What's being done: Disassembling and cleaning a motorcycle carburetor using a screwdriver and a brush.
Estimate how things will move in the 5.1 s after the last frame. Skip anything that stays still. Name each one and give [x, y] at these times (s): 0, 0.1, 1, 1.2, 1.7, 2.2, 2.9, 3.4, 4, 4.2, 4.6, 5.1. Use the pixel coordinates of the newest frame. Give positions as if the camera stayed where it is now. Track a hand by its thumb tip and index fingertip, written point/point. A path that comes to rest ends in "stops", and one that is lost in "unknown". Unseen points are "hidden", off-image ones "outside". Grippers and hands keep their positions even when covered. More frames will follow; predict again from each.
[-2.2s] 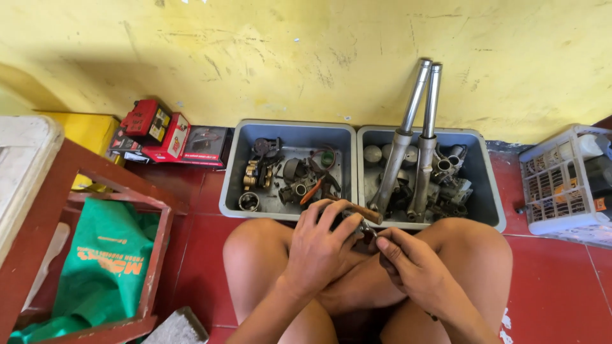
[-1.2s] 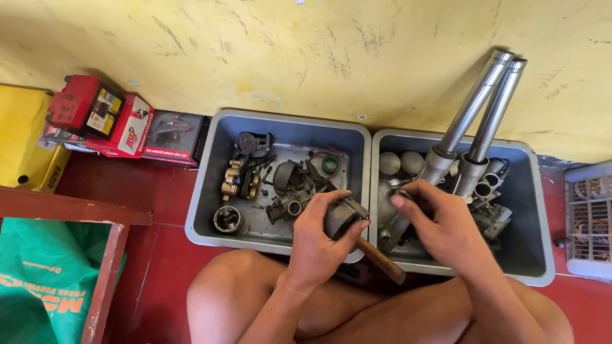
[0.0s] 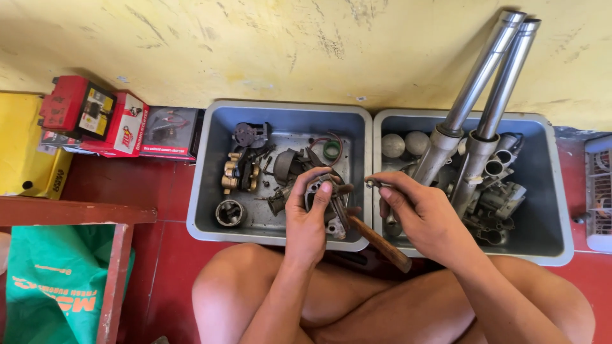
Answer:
grey metal carburetor body: [328, 204] [330, 206] [344, 206] [347, 209] [334, 207] [332, 206] [334, 208] [341, 214] [339, 210] [335, 212] [349, 223] [343, 220]
small metal linkage piece: [379, 184] [377, 184] [370, 183] [373, 187] [379, 192] [376, 191] [370, 192] [368, 190] [374, 186] [428, 161] [383, 201] [379, 205]
left hand: [325, 183]/[328, 171] [331, 185]/[335, 173] [361, 199]/[354, 180] [363, 204]/[355, 186] [330, 186]/[332, 175] [330, 184]/[331, 176] [331, 186]/[331, 178] [355, 195]/[354, 187] [360, 196]/[356, 189] [340, 197]/[343, 194] [360, 204]/[366, 205] [363, 209]/[362, 206]
right hand: [391, 189]/[372, 182] [388, 188]/[370, 182] [379, 183]/[365, 176] [378, 190]/[366, 180] [368, 200]/[370, 185] [366, 193]/[365, 183] [361, 195]/[364, 184] [373, 193]/[362, 184] [381, 193]/[371, 181] [421, 169]/[415, 160] [378, 197]/[368, 196] [373, 210]/[366, 203]

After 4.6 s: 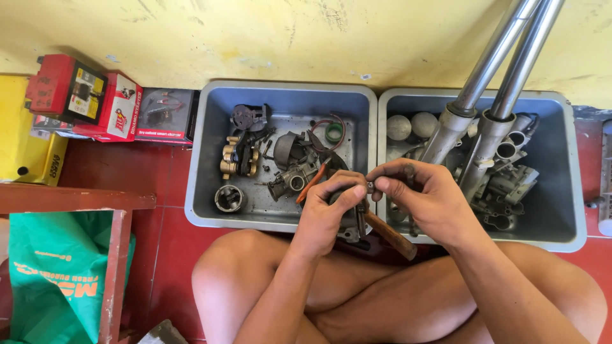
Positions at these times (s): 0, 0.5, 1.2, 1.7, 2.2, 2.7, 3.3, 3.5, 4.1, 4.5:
grey metal carburetor body: [350, 206] [343, 203] [318, 213] [310, 209] [310, 203] [327, 202] [330, 199] [328, 196] [331, 201] [338, 201]
small metal linkage piece: [385, 183] [381, 187] [394, 179] [379, 181] [377, 180] [361, 185] [358, 184] [359, 185] [369, 185] [371, 190]
left hand: [361, 187]/[368, 188] [365, 192]/[363, 189] [353, 222]/[332, 207] [298, 200]/[295, 185] [293, 185]/[291, 174] [304, 177]/[308, 165] [332, 183]/[331, 173] [338, 187]/[327, 176] [351, 190]/[334, 186] [352, 195]/[341, 187]
right hand: [380, 179]/[370, 178] [375, 193]/[367, 185] [382, 187]/[391, 170] [372, 192]/[369, 176] [370, 185]/[365, 172] [356, 182]/[349, 175] [355, 189]/[356, 180] [355, 189]/[356, 181] [370, 189]/[368, 182] [375, 196]/[367, 183]

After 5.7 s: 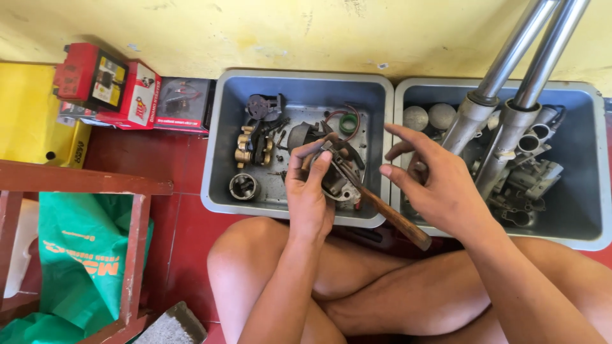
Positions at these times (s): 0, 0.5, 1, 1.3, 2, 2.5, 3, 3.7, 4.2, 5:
grey metal carburetor body: [336, 175] [341, 182] [345, 187] [356, 191] [305, 171] [302, 170] [285, 185] [284, 159] [299, 142] [332, 156]
small metal linkage piece: [420, 167] [409, 176] [399, 186] [393, 191] [400, 158] [408, 219] [370, 293] hidden hidden hidden
orange-handled brush: hidden hidden hidden hidden [335, 172] [335, 172] [335, 172] [357, 133] [381, 89] [369, 167]
left hand: [325, 158]/[320, 145] [324, 152]/[331, 141] [331, 160]/[340, 155] [340, 164]/[352, 160] [282, 153]/[304, 147] [273, 157]/[290, 142] [247, 176]/[275, 163] [227, 143]/[295, 123] [270, 124]/[297, 107] [316, 150]/[326, 141]
right hand: [389, 175]/[389, 128] [372, 199]/[370, 184] [384, 188]/[380, 166] [376, 184]/[370, 169] [398, 172]/[394, 163] [398, 227]/[395, 214] [365, 311]/[358, 288] [330, 171]/[321, 162] [378, 88]/[388, 78] [336, 184]/[351, 161]

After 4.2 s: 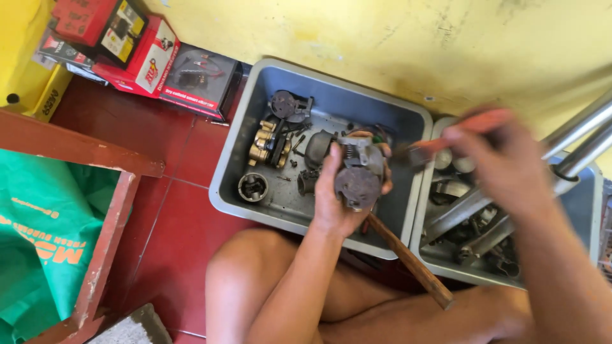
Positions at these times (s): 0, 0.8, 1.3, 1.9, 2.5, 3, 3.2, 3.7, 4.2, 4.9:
grey metal carburetor body: [361, 174] [391, 197] [383, 196] [374, 195] [377, 202] [377, 198] [380, 202] [380, 206] [392, 209] [389, 209]
orange-handled brush: [454, 137] [430, 219] [415, 216] [484, 212] [423, 256] [468, 221] [485, 202] [432, 242] [530, 240] [512, 234]
left hand: [334, 146]/[366, 134] [380, 189]/[390, 179] [366, 176]/[380, 169] [352, 167]/[384, 166] [354, 171]/[395, 185] [353, 170]/[383, 171] [359, 172]/[393, 177] [360, 178]/[390, 179] [393, 200]/[396, 178] [388, 207]/[396, 181]
right hand: [452, 135]/[461, 126] [390, 229]/[405, 204] [379, 222]/[399, 199] [518, 185]/[473, 172] [406, 257]/[409, 249] [445, 209]/[442, 216] [467, 202]/[483, 188] [413, 251]/[415, 230] [503, 222]/[515, 217] [478, 230]/[494, 215]

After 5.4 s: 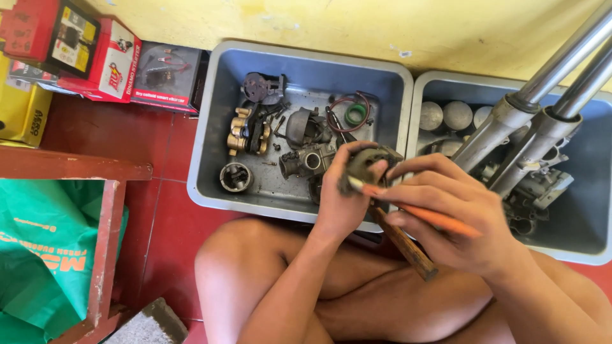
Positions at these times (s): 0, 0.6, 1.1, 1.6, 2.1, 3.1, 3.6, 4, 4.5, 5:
grey metal carburetor body: [371, 167] [350, 160] [335, 160] [250, 145] [279, 149] [299, 151] [298, 153] stops
orange-handled brush: [411, 208] [380, 196] [400, 209] [414, 170] [379, 225] [428, 224] [401, 224] [412, 229] stops
wooden-handled hammer: [395, 234] [395, 234] [395, 234] [395, 234] [370, 208] [356, 158] [334, 160] [344, 161] stops
left hand: [382, 168]/[372, 148] [299, 149]/[351, 132] [299, 140]/[327, 129] [226, 135]/[244, 119] [256, 125]/[264, 112] [276, 129]/[296, 116] [276, 130]/[295, 118] [271, 130]/[290, 121] stops
right hand: [387, 220]/[380, 197] [374, 213]/[364, 184] [380, 223]/[378, 203] [407, 178]/[391, 158] [381, 233]/[383, 205] [392, 201]/[386, 162] [373, 201]/[361, 165] [381, 202]/[373, 167] [381, 212]/[373, 172] [379, 209]/[371, 172]

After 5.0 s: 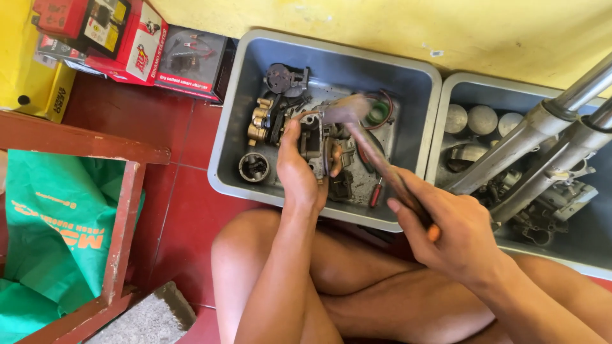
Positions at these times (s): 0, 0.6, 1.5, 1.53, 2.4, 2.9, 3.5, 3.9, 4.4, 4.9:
grey metal carburetor body: [315, 147] [321, 149] [323, 147] [327, 149] [370, 169] [357, 162] [363, 157] [366, 160] [373, 162] [363, 158]
orange-handled brush: [434, 232] [417, 234] [435, 194] [448, 195] [391, 213] [400, 246] [422, 184] [413, 195] [415, 201] [418, 181]
wooden-handled hammer: [377, 159] [366, 166] [396, 232] stops
left hand: [292, 124]/[313, 111] [296, 125]/[319, 112] [291, 118]/[321, 108] [297, 120]/[328, 111] [358, 142]/[383, 139] [340, 135]/[369, 131] [369, 165]/[360, 132] [366, 160]/[362, 134] [361, 153]/[365, 130] [363, 148]/[357, 131]
right hand: [401, 208]/[396, 170] [391, 211]/[382, 175] [413, 186]/[417, 158] [421, 182]/[423, 154] [385, 221]/[386, 216] [383, 257]/[379, 241] [374, 197]/[391, 164] [372, 201]/[393, 168] [372, 199]/[398, 163] [376, 195]/[390, 150]

